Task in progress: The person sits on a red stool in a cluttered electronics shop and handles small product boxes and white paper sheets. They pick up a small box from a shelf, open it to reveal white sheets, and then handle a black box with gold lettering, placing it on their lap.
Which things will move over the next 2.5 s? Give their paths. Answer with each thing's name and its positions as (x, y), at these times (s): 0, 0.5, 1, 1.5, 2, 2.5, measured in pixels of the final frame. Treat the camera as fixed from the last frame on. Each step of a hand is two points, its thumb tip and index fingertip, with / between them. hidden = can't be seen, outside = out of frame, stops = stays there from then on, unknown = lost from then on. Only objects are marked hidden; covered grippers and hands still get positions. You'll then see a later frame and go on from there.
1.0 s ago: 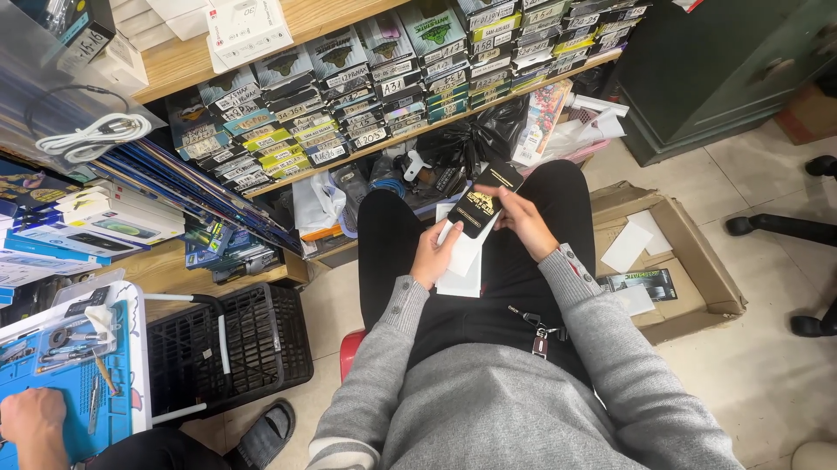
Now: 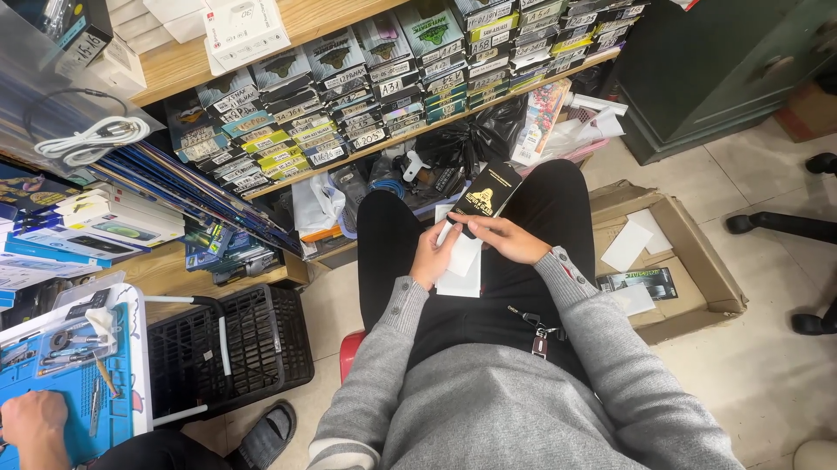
black box with gold lettering: (485, 197) (483, 201) (472, 191) (466, 184) (465, 185) (475, 193)
left hand: (465, 222)/(466, 235) (470, 223)/(470, 238) (457, 216)/(459, 234) (449, 215)/(455, 226) (453, 216)/(457, 230) (461, 217)/(462, 234)
right hand: (465, 223)/(450, 217) (515, 179)/(508, 160) (469, 216)/(457, 194) (472, 219)/(465, 240) (473, 218)/(473, 242) (520, 179)/(496, 176)

